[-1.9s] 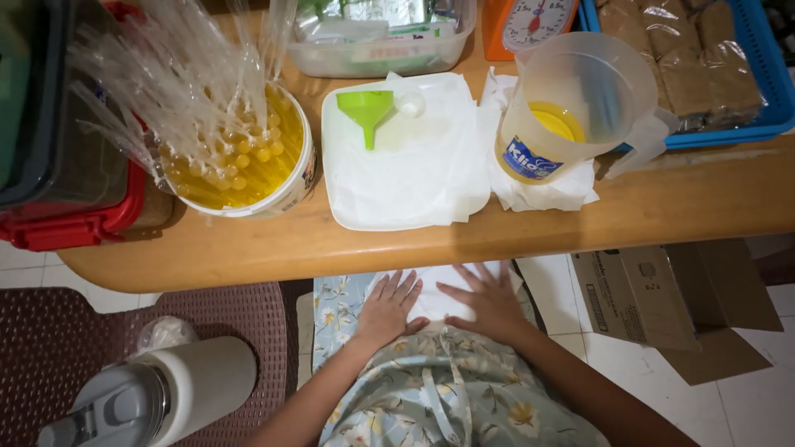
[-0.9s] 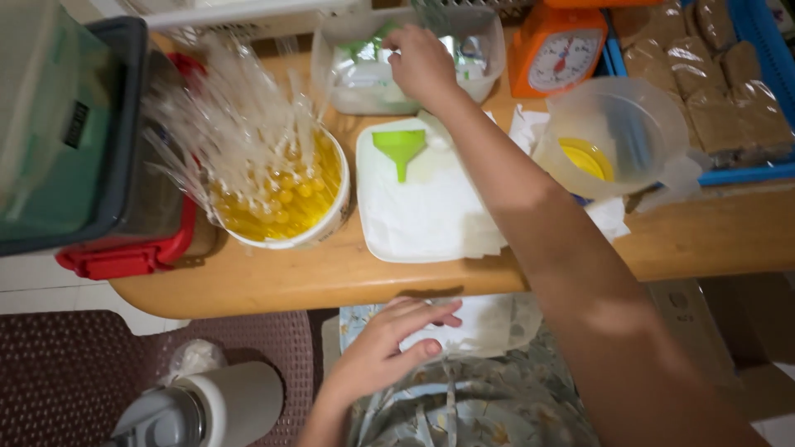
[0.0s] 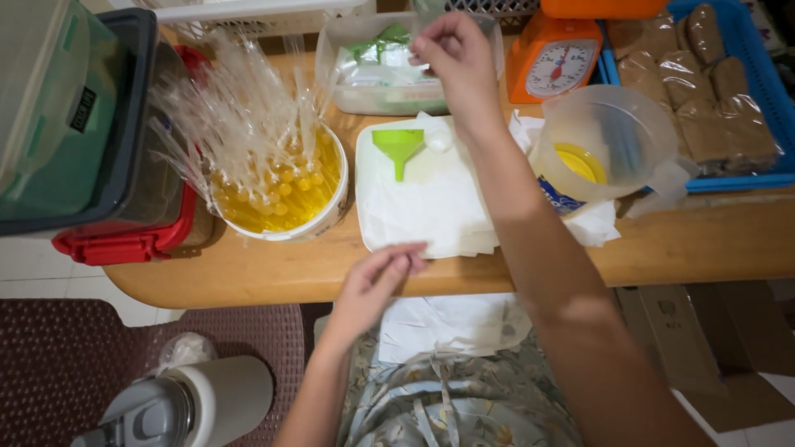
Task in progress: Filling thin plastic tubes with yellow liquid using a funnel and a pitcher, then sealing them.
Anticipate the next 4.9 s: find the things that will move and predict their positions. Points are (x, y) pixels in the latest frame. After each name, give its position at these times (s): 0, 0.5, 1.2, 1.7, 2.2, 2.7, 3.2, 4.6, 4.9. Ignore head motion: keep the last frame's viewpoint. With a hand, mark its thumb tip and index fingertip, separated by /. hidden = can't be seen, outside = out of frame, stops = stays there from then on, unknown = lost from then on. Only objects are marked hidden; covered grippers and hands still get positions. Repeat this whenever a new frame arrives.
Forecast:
thin clear plastic tube: (429, 31) (511, 250) (475, 248) (462, 246) (465, 271) (464, 272) (451, 263) (443, 263) (422, 266)
left hand: (406, 265)/(423, 245) (438, 250)/(447, 199) (406, 239)/(418, 236) (394, 233)/(392, 204) (470, 260)/(472, 254) (470, 261)/(467, 253) (428, 232)/(442, 231) (408, 224)/(419, 227) (413, 233)/(420, 234)
right hand: (419, 43)/(429, 39) (531, 236)/(533, 234) (562, 234)/(562, 238) (521, 252)/(513, 248) (472, 282)/(467, 277) (469, 281)/(461, 276) (468, 278)/(462, 273) (454, 228)/(452, 220) (416, 146)/(413, 116)

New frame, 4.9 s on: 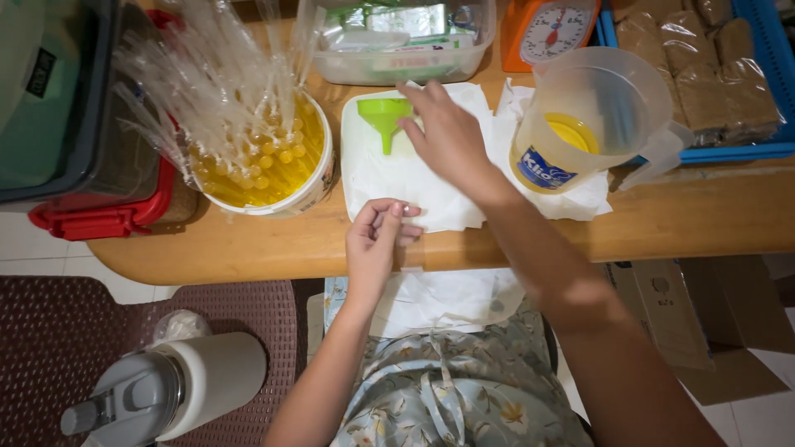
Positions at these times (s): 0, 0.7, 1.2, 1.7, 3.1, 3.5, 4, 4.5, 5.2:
green plastic funnel: (384, 118) (395, 93) (450, 128) (450, 144) (436, 175) (436, 206) (436, 215) (406, 210) (415, 209)
thin clear plastic tube: (407, 242) (405, 245) (423, 243) (425, 244) (424, 250) hidden hidden hidden hidden
left hand: (397, 208)/(406, 209) (402, 220)/(409, 211) (417, 221)/(420, 217) (423, 222)/(425, 214) (426, 226)/(431, 213) (440, 238)/(443, 228) (428, 241)/(433, 237) (400, 238)/(409, 239) (409, 232)/(418, 230)
right hand: (402, 118)/(399, 85) (428, 85)/(422, 83) (503, 130)/(499, 123) (503, 144)/(498, 140) (473, 187)/(464, 184) (480, 220)/(466, 218) (479, 232)/(467, 230) (470, 192)/(452, 190) (424, 122)/(436, 97)

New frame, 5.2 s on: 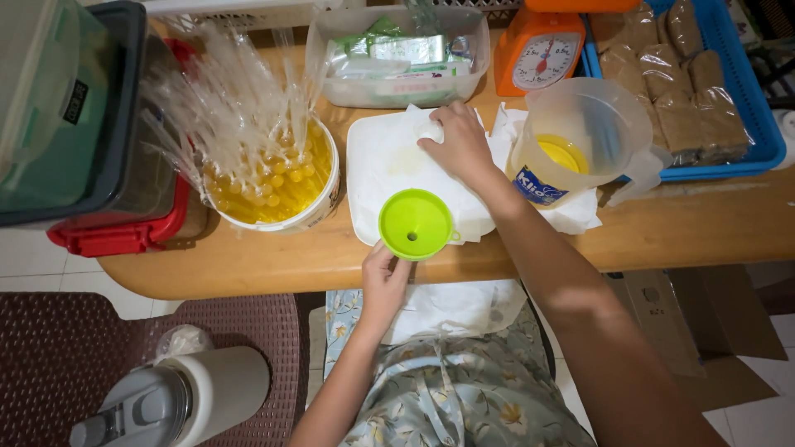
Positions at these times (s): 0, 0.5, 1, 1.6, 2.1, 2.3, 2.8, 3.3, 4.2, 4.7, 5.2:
green plastic funnel: (415, 225) (429, 231) (434, 237) (435, 238) (440, 240) (439, 239) (438, 239) (434, 235) (428, 231) (426, 224) (424, 222)
translucent pitcher with blue label: (580, 140) (580, 140) (580, 140) (580, 140) (580, 140) (580, 140) (580, 140) (580, 140) (568, 139) (541, 125) (519, 171)
small clear measuring cup: (431, 132) (434, 227) (431, 237) (433, 237) (441, 237) (439, 236) (440, 236) (434, 238) (429, 234) (425, 229) (422, 225)
left hand: (409, 247)/(417, 245) (420, 248)/(429, 246) (425, 256)/(433, 258) (427, 254)/(434, 259) (433, 255)/(439, 259) (431, 255)/(438, 259) (432, 257)/(437, 261) (428, 258)/(423, 273) (424, 256)/(417, 272) (421, 250)/(410, 268) (419, 244)/(409, 264)
right hand: (422, 143)/(432, 120) (449, 244)/(425, 212) (448, 255)/(427, 221) (446, 258)/(428, 219) (454, 253)/(440, 222) (452, 252)/(437, 222) (455, 252)/(435, 221) (636, 162)/(648, 136) (637, 157)/(640, 145) (647, 110)/(635, 83) (570, 151)/(571, 115)

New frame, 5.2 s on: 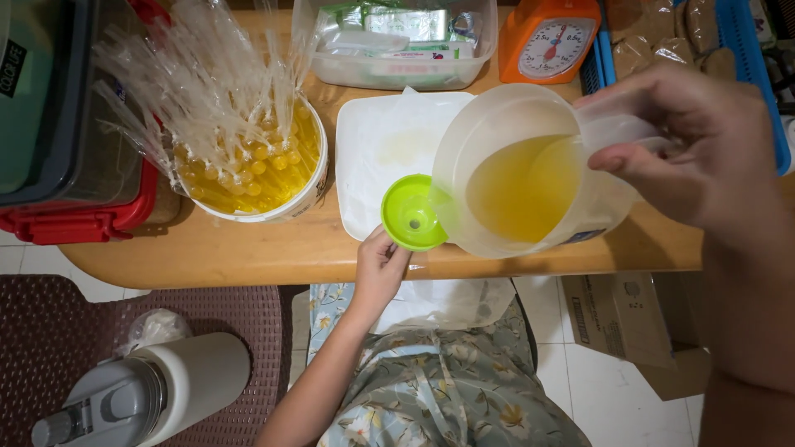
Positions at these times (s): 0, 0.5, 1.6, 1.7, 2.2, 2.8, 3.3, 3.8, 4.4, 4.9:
translucent pitcher with blue label: (528, 171) (526, 174) (533, 176) (533, 176) (537, 175) stops
left hand: (411, 237)/(400, 258) (416, 232)/(410, 252) (419, 233)/(419, 250) stops
right hand: (586, 153)/(590, 113) (576, 153)/(582, 115) (583, 158)/(587, 103) (583, 157)/(588, 104) (589, 159)/(592, 105) (594, 160)/(600, 106) (594, 160)/(600, 104) (595, 158)/(597, 105) (599, 163)/(599, 110) (625, 162)/(617, 114)

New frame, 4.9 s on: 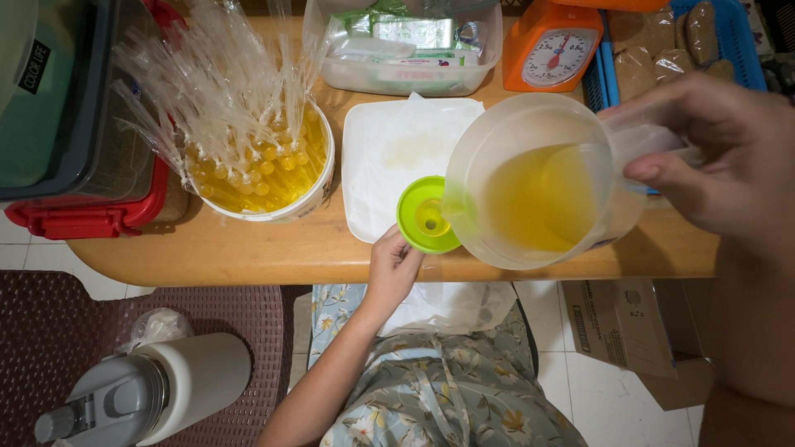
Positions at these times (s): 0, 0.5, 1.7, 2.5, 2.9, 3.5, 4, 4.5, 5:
green plastic funnel: (432, 215) (430, 214) (429, 209) (427, 205) (434, 211) (440, 214) (434, 203) (425, 146) (419, 128)
translucent pitcher with blue label: (542, 181) (555, 181) (589, 139) (584, 161) stops
small clear measuring cup: (432, 219) (429, 217) (427, 212) (426, 208) (432, 213) (442, 215) (440, 195) (442, 126) (439, 101)
thin clear plastic tube: (429, 264) (426, 263) (431, 259) (430, 257) (431, 259) (433, 264) (428, 251) (419, 201) (417, 182)
left hand: (426, 239)/(423, 255) (422, 238)/(419, 257) (423, 236)/(413, 256) (421, 232)/(417, 249) (424, 236)/(414, 255) (430, 238)/(429, 251) (421, 225)/(416, 241) (420, 174)/(424, 181) (417, 158)/(423, 160)
right hand: (625, 165)/(617, 119) (669, 164)/(647, 120) (662, 184)/(659, 171) (543, 171)/(524, 146) (470, 208)/(442, 176) (467, 218)/(426, 203) (459, 206)/(433, 184) (461, 138)/(441, 109) (450, 116)/(441, 82)

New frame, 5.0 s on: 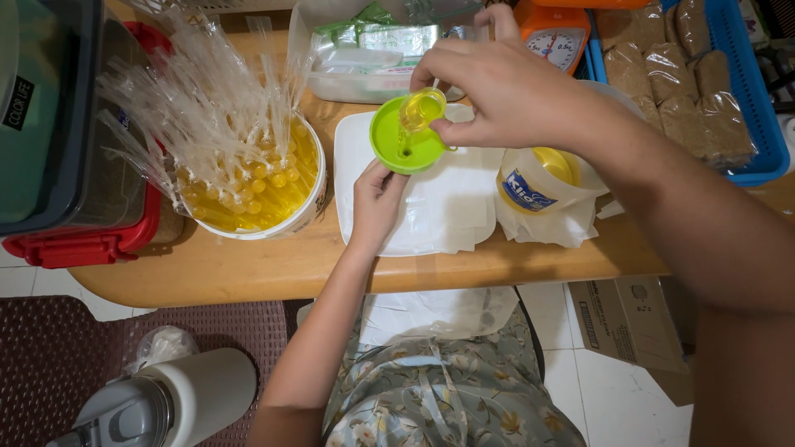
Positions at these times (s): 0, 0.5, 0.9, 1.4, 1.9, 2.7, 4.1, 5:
right hand: (435, 124)/(424, 92) (426, 125)/(416, 87) (427, 120)/(419, 89) (429, 119)/(417, 89) (435, 117)/(410, 89) (409, 111)/(398, 92) (419, 96)/(403, 101) (421, 98)/(408, 104)

